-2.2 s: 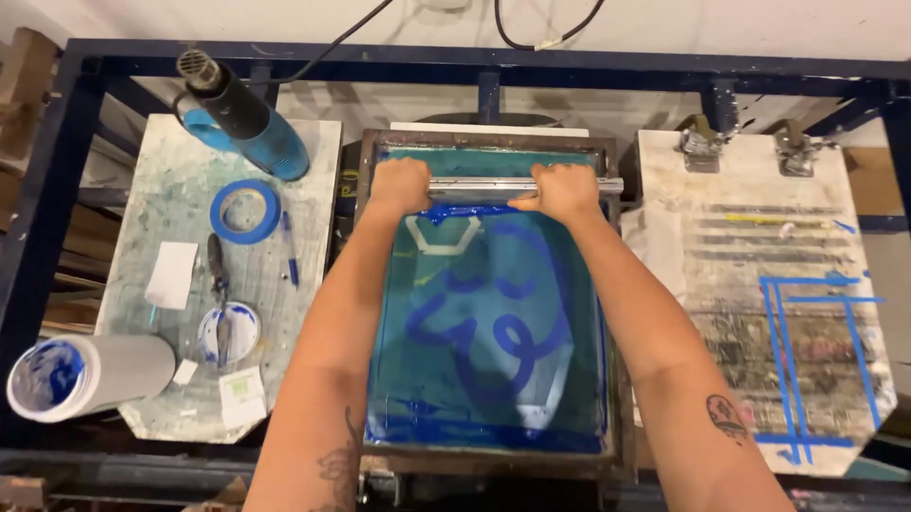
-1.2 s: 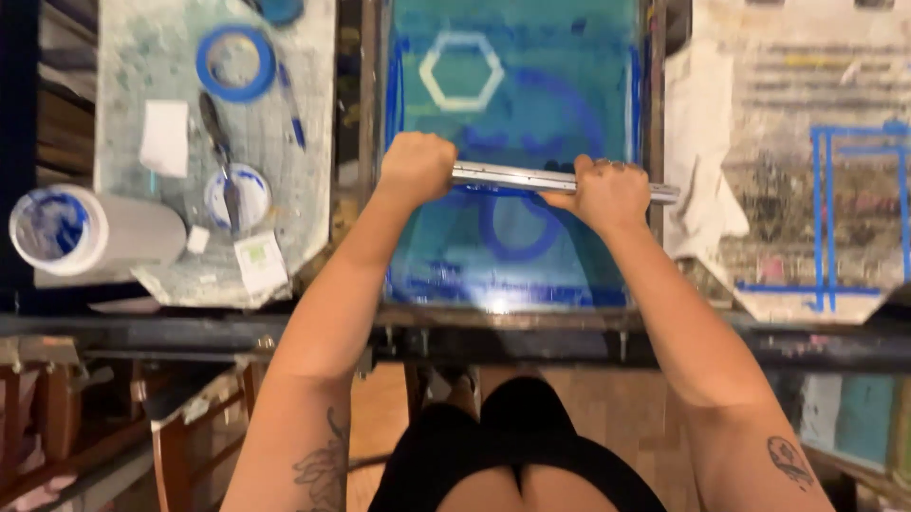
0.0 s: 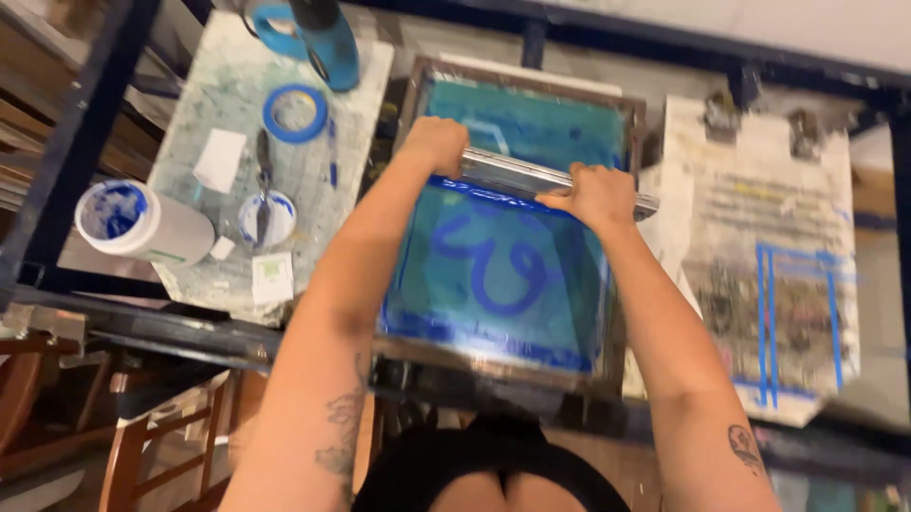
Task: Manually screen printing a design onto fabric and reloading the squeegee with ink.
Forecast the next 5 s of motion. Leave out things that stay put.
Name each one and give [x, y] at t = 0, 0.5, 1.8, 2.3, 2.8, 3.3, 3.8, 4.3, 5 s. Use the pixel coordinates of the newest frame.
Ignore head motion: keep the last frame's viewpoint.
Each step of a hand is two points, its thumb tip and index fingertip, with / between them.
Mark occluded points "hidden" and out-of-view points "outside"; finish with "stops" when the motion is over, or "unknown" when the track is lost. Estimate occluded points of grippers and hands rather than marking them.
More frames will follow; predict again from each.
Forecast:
metal squeegee with blue-inked blade: [530, 178] [524, 136] [511, 310] [535, 155] [524, 168] [532, 143] [521, 241] [507, 308] [645, 229]
left hand: [458, 176]/[453, 155] [452, 135]/[450, 123] [427, 298]/[429, 296] [462, 149]/[460, 136] [456, 146]/[459, 143] [461, 138]/[457, 128] [444, 230]/[439, 230] [438, 313]/[428, 298] [376, 237]/[360, 254]
right hand: [539, 203]/[577, 189] [534, 152]/[567, 139] [523, 335]/[560, 317] [549, 174]/[584, 162] [552, 190]/[566, 170] [543, 159]/[579, 147] [531, 260]/[572, 247] [525, 330]/[562, 315] [644, 247]/[641, 262]

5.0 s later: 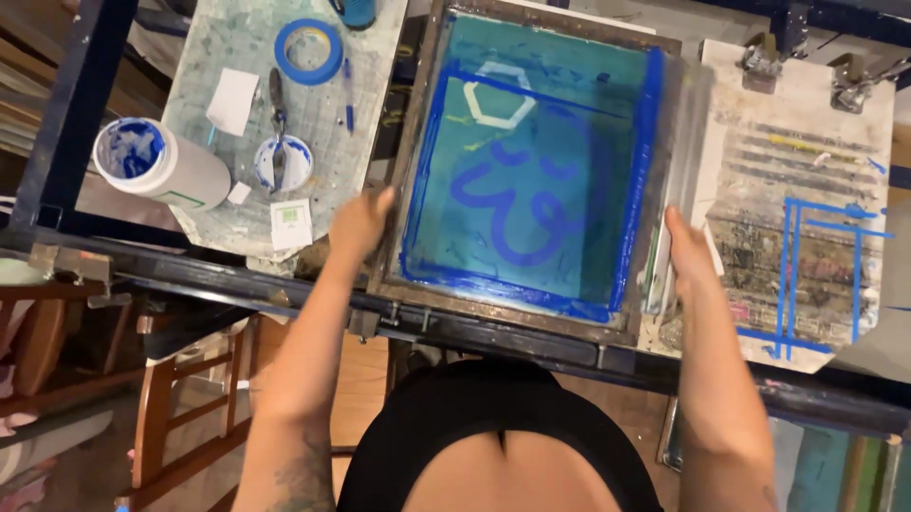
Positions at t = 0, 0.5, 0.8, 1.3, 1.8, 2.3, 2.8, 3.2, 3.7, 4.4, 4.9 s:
metal squeegee with blue-inked blade: [672, 185] [670, 188] [671, 189] [725, 195] outside outside outside outside outside [465, 340] [50, 430]
framed teal printing screen: [530, 168] [526, 168] [529, 166] [551, 164] [704, 230] [775, 260] [813, 261] [769, 261] [804, 243] [804, 243] hidden
left hand: [394, 190]/[376, 207] [378, 218]/[385, 252] [380, 219]/[385, 255] [391, 215]/[395, 248] [557, 274]/[552, 275] [703, 326]/[681, 322] [722, 330]/[703, 360] [717, 335]/[692, 327] [890, 443]/[888, 380] [419, 424]/[398, 398] outside/[32, 501]
right hand: [669, 203]/[664, 220] [671, 213]/[650, 232] [673, 212]/[653, 232] [719, 220]/[692, 241] outside/[894, 341] outside outside outside outside [491, 338]/[481, 324] [342, 197]/[342, 189]

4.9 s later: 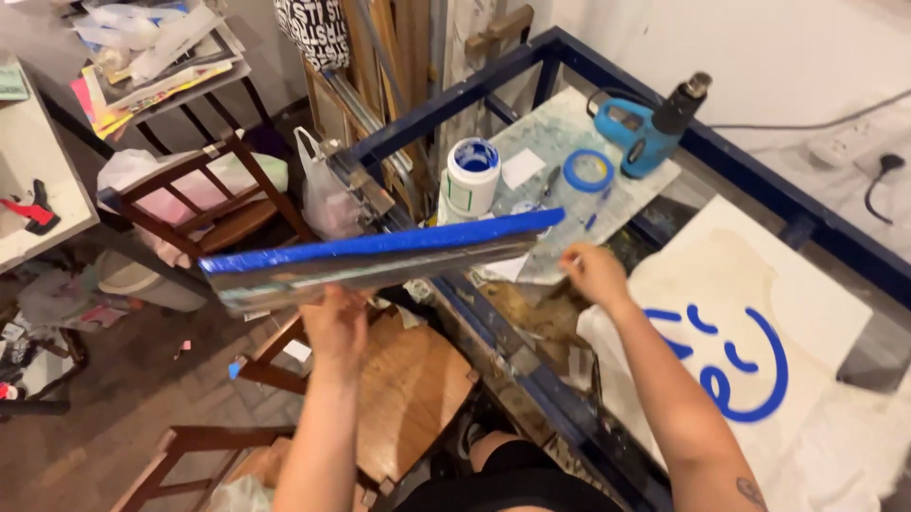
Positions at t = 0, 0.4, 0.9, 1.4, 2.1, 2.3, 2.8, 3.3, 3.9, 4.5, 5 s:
metal squeegee with blue-inked blade: [382, 262] [384, 52] [450, 1] [462, 27] [465, 14] [462, 10] [451, 22] [449, 19] [442, 24] [446, 21] [463, 19]
palette knife: [538, 196] [538, 196] [576, 142] outside outside outside [555, 75] [536, 131] [527, 158] [584, 142] outside
left hand: [327, 261]/[336, 293] [374, 46]/[357, 50] outside outside outside outside outside outside outside outside outside
right hand: [561, 264]/[563, 259] [556, 178]/[544, 174] [591, 153]/[591, 148] outside outside [641, 13]/[646, 3] [594, 91]/[597, 86] [565, 143]/[571, 140] [561, 166]/[557, 167] [597, 153]/[604, 148] outside

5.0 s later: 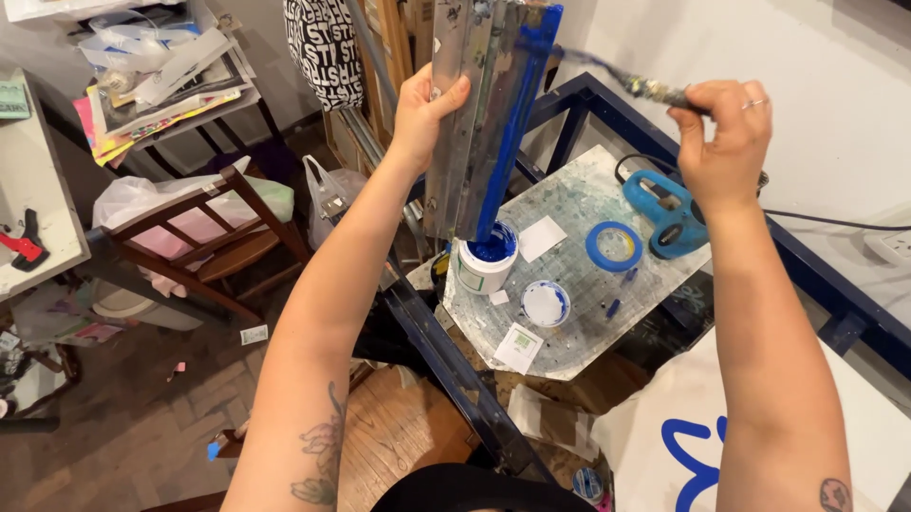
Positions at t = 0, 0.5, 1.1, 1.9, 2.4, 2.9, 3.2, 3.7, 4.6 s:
metal squeegee with blue-inked blade: [487, 121] [484, 117] [476, 122] [490, 117] [480, 113] [471, 111] [472, 116] [474, 124] [467, 122]
palette knife: [633, 84] [569, 217] [556, 258] [632, 42] [590, 120] [539, 236] [561, 243] [665, 79] [575, 203]
left hand: [469, 80]/[470, 63] [468, 74]/[470, 64] [462, 75]/[464, 61] [470, 77]/[476, 63] [467, 55]/[465, 58] [455, 58]/[456, 61] [455, 59]/[455, 63] [462, 66]/[458, 67] [454, 56]/[451, 60]
right hand: [677, 99]/[692, 100] [596, 218]/[594, 220] [609, 271]/[594, 269] [679, 64]/[695, 51] [623, 128]/[637, 117] [562, 240]/[569, 230] [591, 252]/[597, 254] [702, 113]/[723, 110] [600, 220]/[607, 215]

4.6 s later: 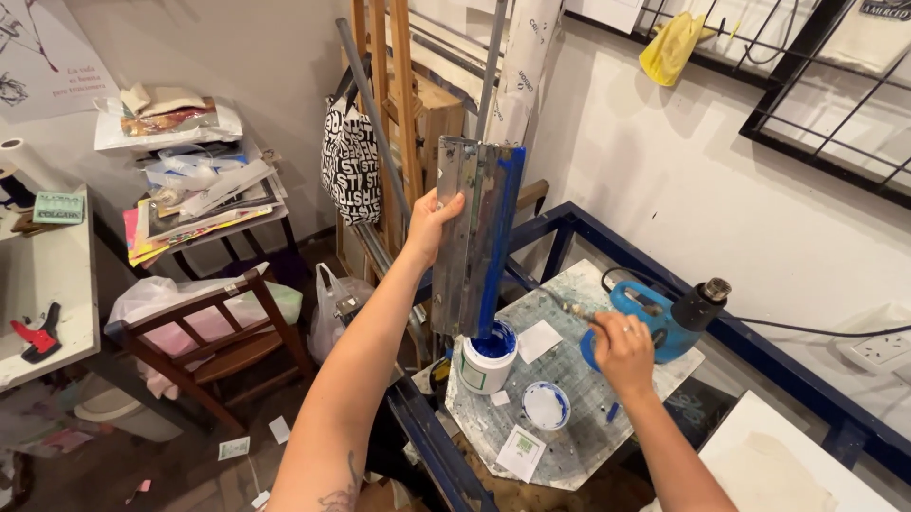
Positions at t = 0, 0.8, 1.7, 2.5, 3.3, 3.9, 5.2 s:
palette knife: [567, 307] [565, 357] [564, 285] [566, 351] [593, 272] [546, 356] [544, 314]
right hand: [589, 322]/[595, 318] [601, 370]/[595, 370] [589, 294]/[596, 287] [602, 361]/[599, 366] [604, 283]/[612, 283] [568, 366]/[572, 368] [567, 325]/[573, 320]

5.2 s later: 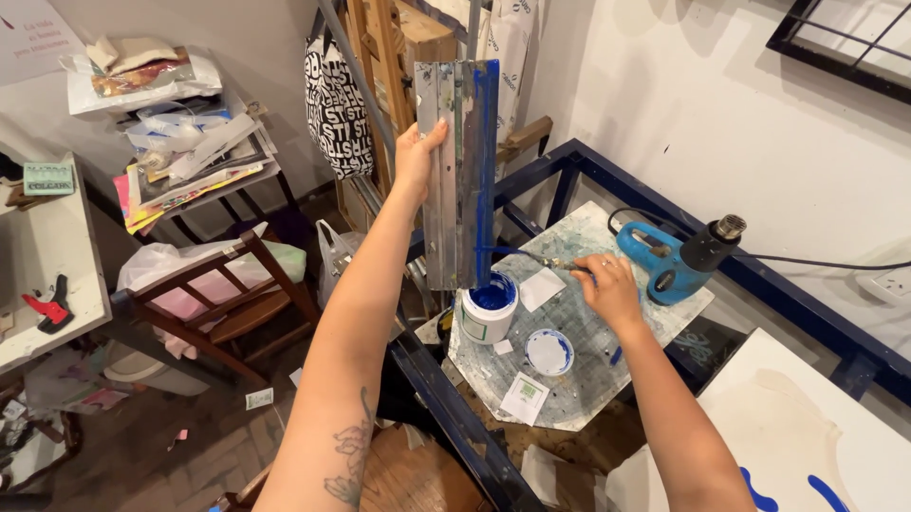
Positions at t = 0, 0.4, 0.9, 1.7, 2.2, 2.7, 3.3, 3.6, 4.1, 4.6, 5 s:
metal squeegee with blue-inked blade: [457, 175] [458, 175] [465, 176] [469, 176] [469, 175] [469, 175] [469, 175] [460, 176] [447, 326] [446, 390] [445, 395]
palette knife: [545, 260] [545, 289] [549, 240] [551, 239] [547, 282] [553, 260] [546, 291] [556, 300] [611, 341] [592, 470] [553, 428]
left hand: [447, 116]/[444, 122] [451, 116]/[447, 121] [455, 116]/[451, 122] [463, 118]/[457, 126] [462, 117]/[457, 126] [462, 119]/[456, 126] [461, 119]/[455, 126] [451, 128]/[447, 132] [433, 331]/[430, 316] [425, 416]/[430, 407] [432, 428]/[431, 414]
right hand: [570, 270]/[576, 264] [571, 295]/[577, 290] [578, 252]/[585, 245] [583, 255]/[591, 249] [575, 287]/[580, 281] [578, 270]/[585, 263] [573, 297]/[579, 290] [586, 309]/[588, 312] [642, 362]/[638, 357] [618, 477]/[618, 469] [583, 447]/[588, 433]

